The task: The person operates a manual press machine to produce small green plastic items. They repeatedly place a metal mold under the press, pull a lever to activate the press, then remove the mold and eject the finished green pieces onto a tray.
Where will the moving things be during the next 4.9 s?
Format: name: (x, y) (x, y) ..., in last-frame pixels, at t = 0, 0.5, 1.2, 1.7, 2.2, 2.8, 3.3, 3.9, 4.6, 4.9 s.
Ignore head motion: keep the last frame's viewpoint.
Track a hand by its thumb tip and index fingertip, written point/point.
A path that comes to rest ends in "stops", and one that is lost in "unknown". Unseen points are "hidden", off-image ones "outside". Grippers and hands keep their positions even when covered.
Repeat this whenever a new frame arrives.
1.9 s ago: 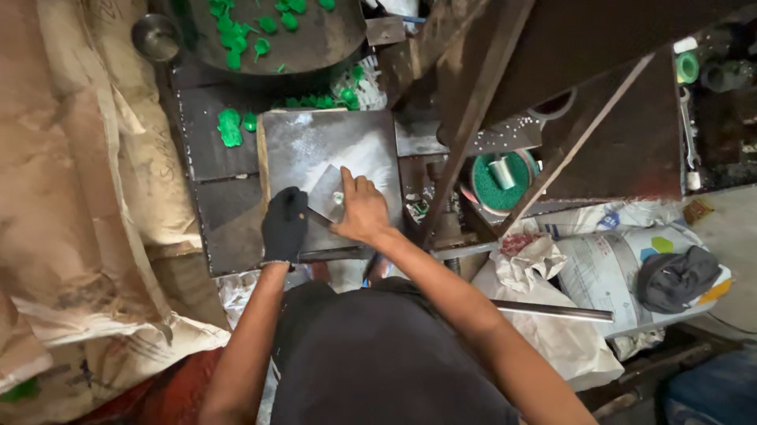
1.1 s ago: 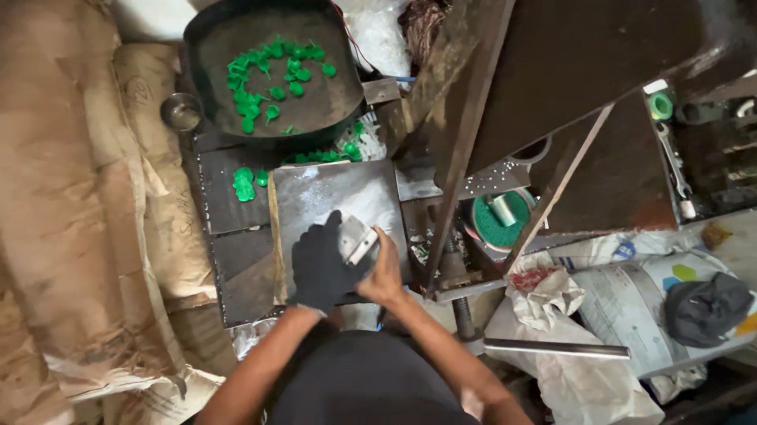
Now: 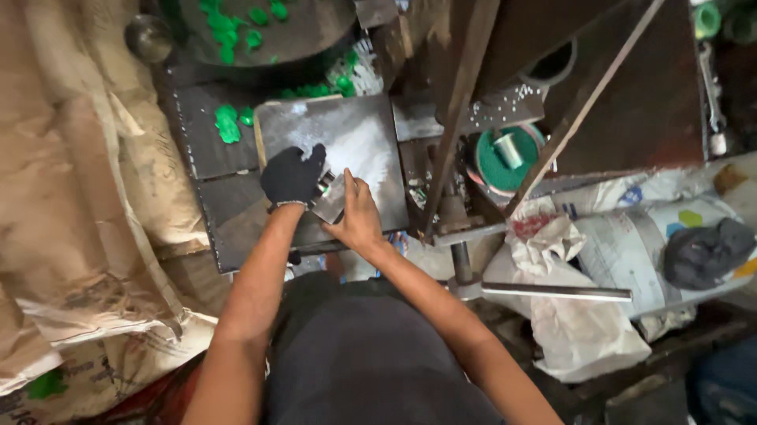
steel mold half with guide pins: (317, 179) (322, 180) (317, 183) (318, 185) (317, 183) (312, 185) (312, 181) (307, 183) (320, 185) (343, 194)
steel mold half block with holes: (332, 199) (374, 202) (370, 163) (370, 163) (370, 163) (370, 163) (370, 163) (361, 166) (355, 203) (361, 207)
small green plastic piece: hidden (334, 199) (330, 202) (333, 205) (319, 115) hidden hidden hidden hidden hidden
left hand: (323, 147)/(304, 160) (322, 147)/(305, 158) (317, 151)/(301, 161) (315, 151)/(301, 166) (316, 151)/(301, 164) (302, 145)/(296, 165) (303, 143)/(294, 158) (298, 158)/(287, 154) (309, 158)/(311, 151) (334, 184)/(332, 168)
right hand: (322, 223)/(350, 166) (371, 231)/(375, 172) (329, 215)/(338, 195) (331, 216)/(341, 204) (351, 167)/(358, 139) (350, 229)/(365, 198) (368, 303)/(371, 299) (365, 194)/(377, 122) (342, 232)/(371, 175) (353, 238)/(388, 185)

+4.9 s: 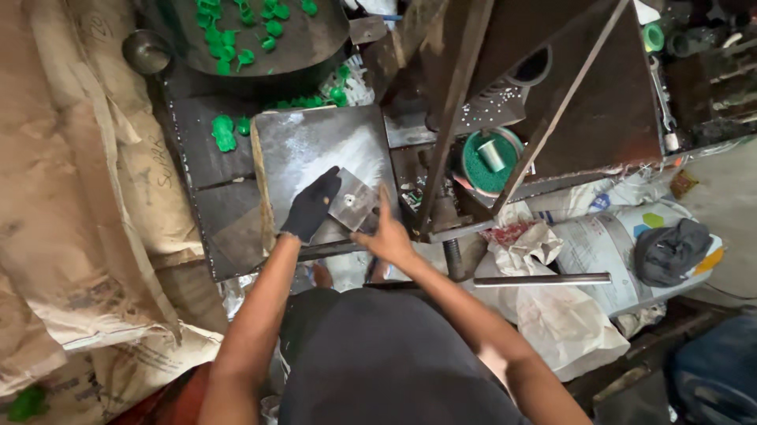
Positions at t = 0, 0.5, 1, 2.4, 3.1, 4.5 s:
steel mold half with guide pins: (344, 195) (350, 179) (397, 124) hidden hidden hidden
steel mold half block with holes: (362, 207) (368, 192) (414, 139) hidden hidden hidden
steel vise screw with T-bar handle: (459, 282) (459, 282) (459, 282) (459, 282) (463, 284) (483, 279)
left hand: (337, 185)/(332, 171) (378, 209)/(326, 181) (415, 160)/(374, 122) (378, 162)/(381, 160) (384, 267)/(387, 258) (437, 186)/(433, 185)
right hand: (355, 237)/(386, 186) (466, 196)/(469, 188) (470, 194)/(471, 191) (495, 226)/(499, 215) (399, 289)/(392, 278) outside

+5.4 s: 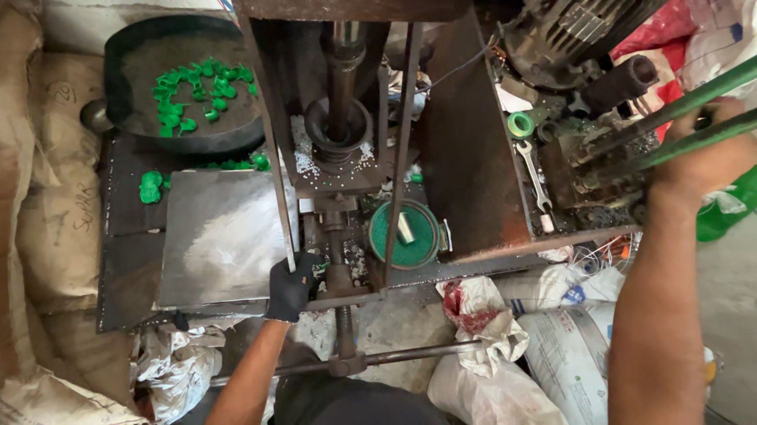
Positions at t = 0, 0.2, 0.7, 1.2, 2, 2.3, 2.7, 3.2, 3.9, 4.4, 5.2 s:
steel vise screw with T-bar handle: (347, 364) (347, 364) (347, 364) (347, 364) (347, 364) (347, 364) (347, 364) (352, 359) (358, 365) (360, 360) (362, 360)
black press control lever: (700, 123) (704, 121) (708, 125) (702, 131) (725, 126) (694, 130) (722, 205) (707, 222) hidden hidden hidden
left hand: (310, 256)/(319, 259) (310, 255)/(318, 261) (312, 257)/(320, 261) (310, 259)/(319, 260) (312, 257)/(321, 258) (313, 253)/(319, 256) (311, 255)/(311, 254) (275, 376)/(264, 372) (270, 382)/(265, 380) (298, 356)/(294, 352) (209, 290)/(176, 283)
right hand: (694, 116)/(701, 114) (699, 113)/(701, 114) (710, 109)/(702, 110) (708, 109)/(699, 118) (719, 111)/(722, 114) (668, 121)/(684, 129) (709, 199)/(709, 213) (732, 194)/(730, 206) (501, 322)/(488, 336) (481, 360)/(461, 382) (252, 357)/(255, 352)

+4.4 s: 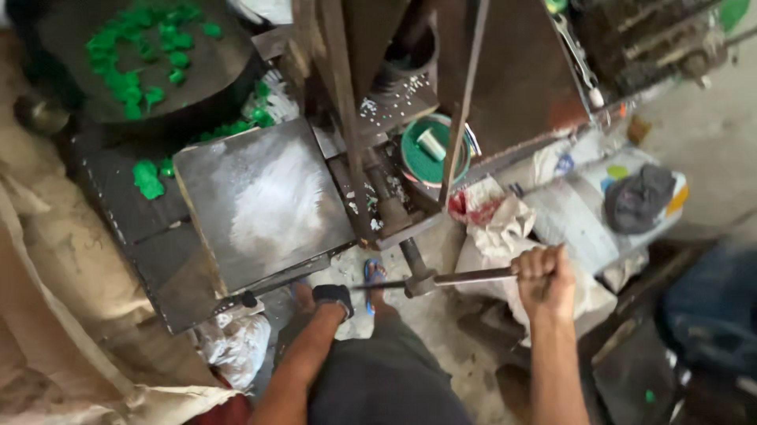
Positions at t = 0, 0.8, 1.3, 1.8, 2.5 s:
left hand: (353, 299)/(346, 297) (254, 269)/(212, 273) (239, 271)/(238, 266) (208, 262)/(215, 267) (225, 244)/(227, 246)
right hand: (561, 249)/(546, 273) (327, 314)/(325, 309) (408, 182)/(411, 180) (399, 184)/(404, 186) (400, 183)/(407, 190)

